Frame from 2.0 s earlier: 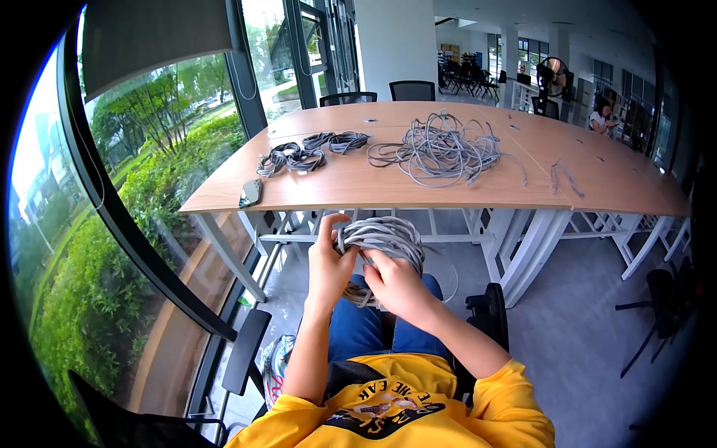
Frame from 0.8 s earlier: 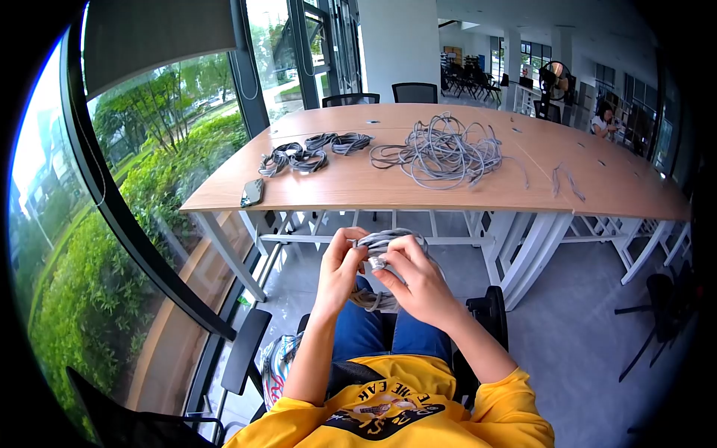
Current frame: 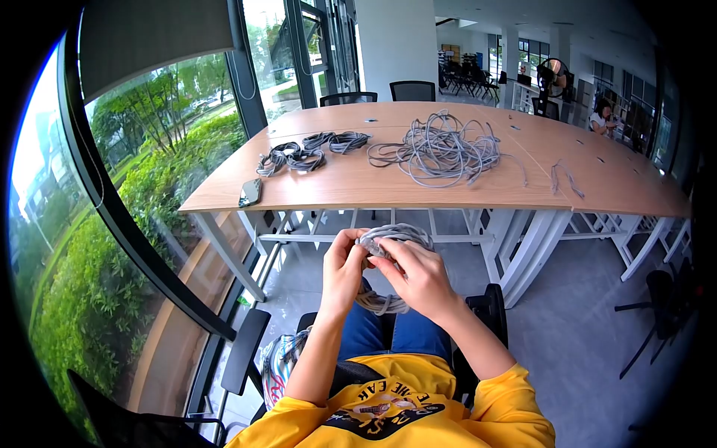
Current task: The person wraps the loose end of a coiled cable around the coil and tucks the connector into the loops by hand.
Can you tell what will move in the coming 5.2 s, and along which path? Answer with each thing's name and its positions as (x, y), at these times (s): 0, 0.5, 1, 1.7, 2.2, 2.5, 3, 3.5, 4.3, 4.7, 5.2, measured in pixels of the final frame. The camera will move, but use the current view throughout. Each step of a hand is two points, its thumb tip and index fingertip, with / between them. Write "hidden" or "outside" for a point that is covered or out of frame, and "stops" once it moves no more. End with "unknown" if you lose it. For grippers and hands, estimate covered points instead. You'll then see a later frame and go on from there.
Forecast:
coiled gray Ethernet cable: (392, 268) (388, 265) (391, 269) (394, 270) (398, 271) (401, 272) (401, 265) (406, 265) (392, 251) stops
right hand: (378, 258)/(383, 242) (373, 263)/(377, 240) (377, 253)/(383, 235) (378, 255)/(381, 238) (381, 259)/(381, 245) (383, 253)/(384, 246) (386, 248)/(393, 245) stops

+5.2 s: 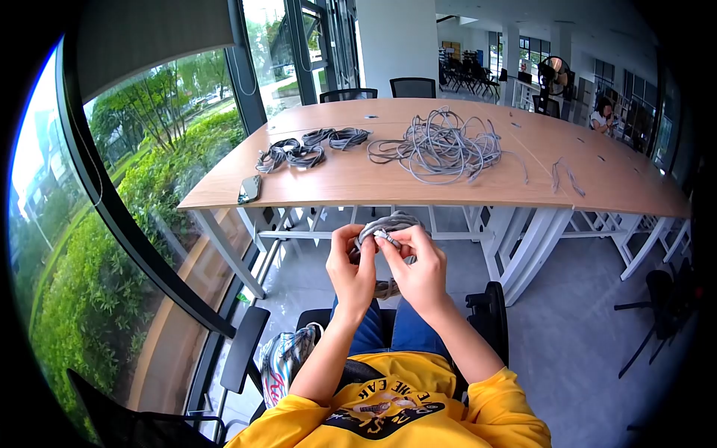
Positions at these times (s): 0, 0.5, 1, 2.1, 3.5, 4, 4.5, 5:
coiled gray Ethernet cable: (390, 253) (381, 250) (392, 262) (403, 279) (382, 266) (396, 272) (396, 281) (397, 285)
left hand: (366, 238)/(359, 232) (358, 235)/(355, 230) (392, 259)/(373, 237) (397, 261)/(386, 241) (313, 249)/(352, 245) (378, 279)/(373, 225) (403, 276)/(397, 255) (398, 271)/(388, 267)
right hand: (383, 243)/(392, 239) (384, 250)/(382, 235) (390, 240)/(400, 223) (386, 208)/(397, 223) (395, 272)/(378, 242) (390, 267)/(388, 256) (392, 244)/(399, 252) (403, 223)/(401, 235)

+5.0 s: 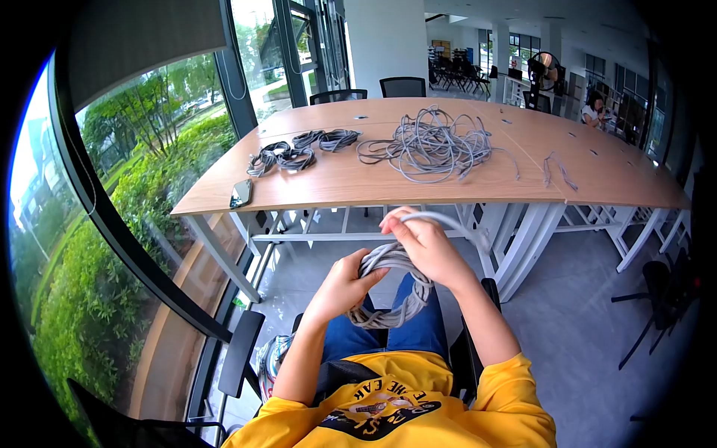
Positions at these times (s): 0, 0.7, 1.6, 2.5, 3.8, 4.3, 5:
coiled gray Ethernet cable: (388, 284) (380, 266) (372, 250) (391, 291) (365, 261) (370, 255) (364, 255)
left hand: (388, 271)/(379, 267) (369, 246)/(364, 250) (406, 284)/(386, 238) (374, 281)/(375, 245) (342, 245)/(335, 229) (357, 248)/(349, 234) (354, 238)/(343, 228)
right hand: (391, 223)/(390, 235) (361, 247)/(362, 230) (405, 204)/(381, 218) (391, 228)/(387, 241) (377, 263)/(385, 261) (376, 262)/(375, 261) (361, 269)/(374, 273)

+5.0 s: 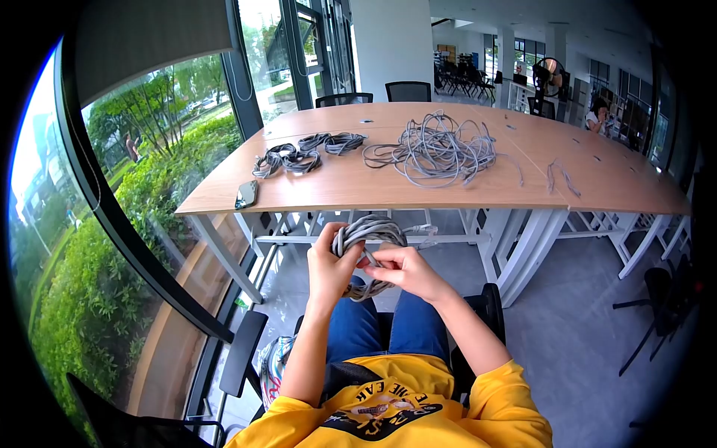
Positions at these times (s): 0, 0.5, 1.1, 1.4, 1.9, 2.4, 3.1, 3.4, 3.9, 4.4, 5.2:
coiled gray Ethernet cable: (370, 258) (369, 263) (370, 257) (375, 263) (385, 284) (389, 292) (388, 287) (381, 274) (375, 258) (379, 266) (371, 267)
left hand: (360, 241)/(349, 230) (346, 232)/(355, 238) (337, 230)/(339, 235) (355, 236)/(353, 238) (378, 267)/(379, 247) (396, 283)/(381, 258) (379, 268)/(376, 240) (366, 251)/(359, 230) (353, 237)/(341, 221) (371, 245)/(356, 233) (361, 244)/(346, 237)
right hand: (367, 271)/(379, 276) (383, 252)/(376, 263) (367, 277)/(371, 288) (369, 285)/(381, 284) (390, 255)/(398, 245) (397, 253)/(404, 241) (398, 251)/(379, 256) (448, 225)/(378, 240) (389, 257)/(382, 233) (393, 259)/(385, 243) (387, 261)/(384, 248)

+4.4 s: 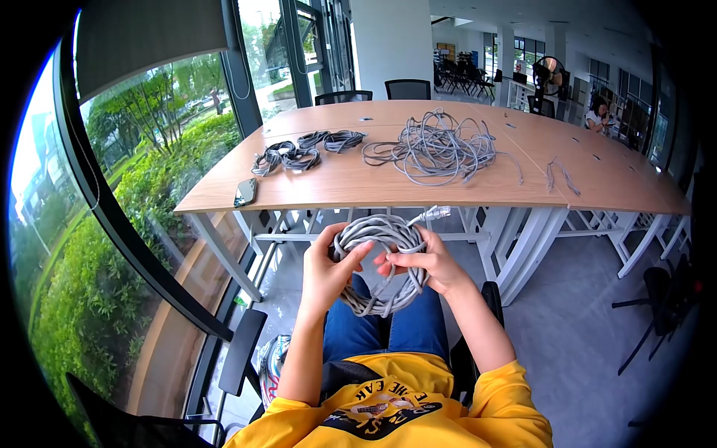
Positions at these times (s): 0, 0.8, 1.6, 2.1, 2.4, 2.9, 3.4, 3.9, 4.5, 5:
coiled gray Ethernet cable: (379, 264) (371, 265) (387, 276) (396, 278) (399, 282) (389, 271) (387, 268) (387, 268) (381, 268) (380, 264)
left hand: (370, 243)/(356, 231) (361, 241)/(346, 234) (380, 257)/(382, 243) (385, 275)/(388, 260) (389, 267)/(393, 258) (391, 266)/(398, 262) (378, 255)/(378, 257) (373, 250)/(377, 252) (365, 247)/(365, 244) (368, 247)/(366, 246)
right hand: (393, 257)/(385, 241) (387, 259)/(384, 246) (398, 232)/(400, 224) (397, 234)/(398, 235) (395, 234)/(400, 222) (388, 244)/(393, 229) (397, 245)/(403, 235) (401, 238)/(406, 220) (393, 253)/(385, 231) (397, 258)/(389, 239)

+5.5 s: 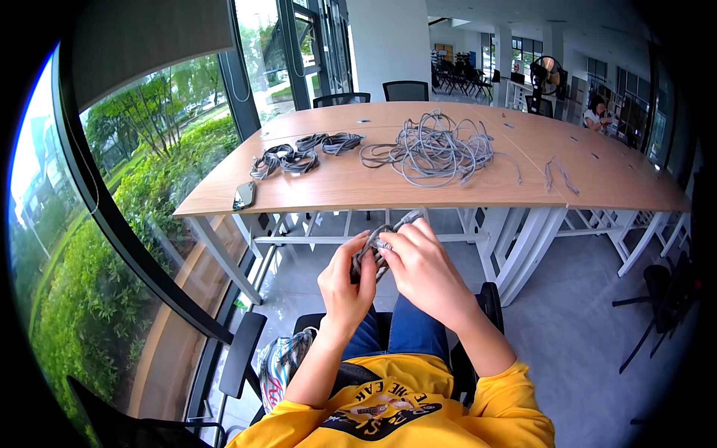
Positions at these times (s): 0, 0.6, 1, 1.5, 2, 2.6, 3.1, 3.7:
coiled gray Ethernet cable: (379, 260) (376, 262) (376, 275) (384, 275) (395, 284) (392, 283) (372, 266) (386, 238)
left hand: (367, 250)/(364, 241) (368, 257)/(366, 247) (364, 269)/(359, 256) (390, 275)/(381, 259) (408, 285)/(392, 265) (391, 269)/(380, 241) (360, 248)/(340, 235) (348, 233)/(342, 224)
right hand: (384, 258)/(389, 248) (394, 256)/(388, 247) (381, 252)/(384, 226) (389, 238)/(399, 236) (388, 238)/(385, 208) (405, 208)/(412, 189) (404, 229)/(416, 221) (407, 225)/(420, 189)

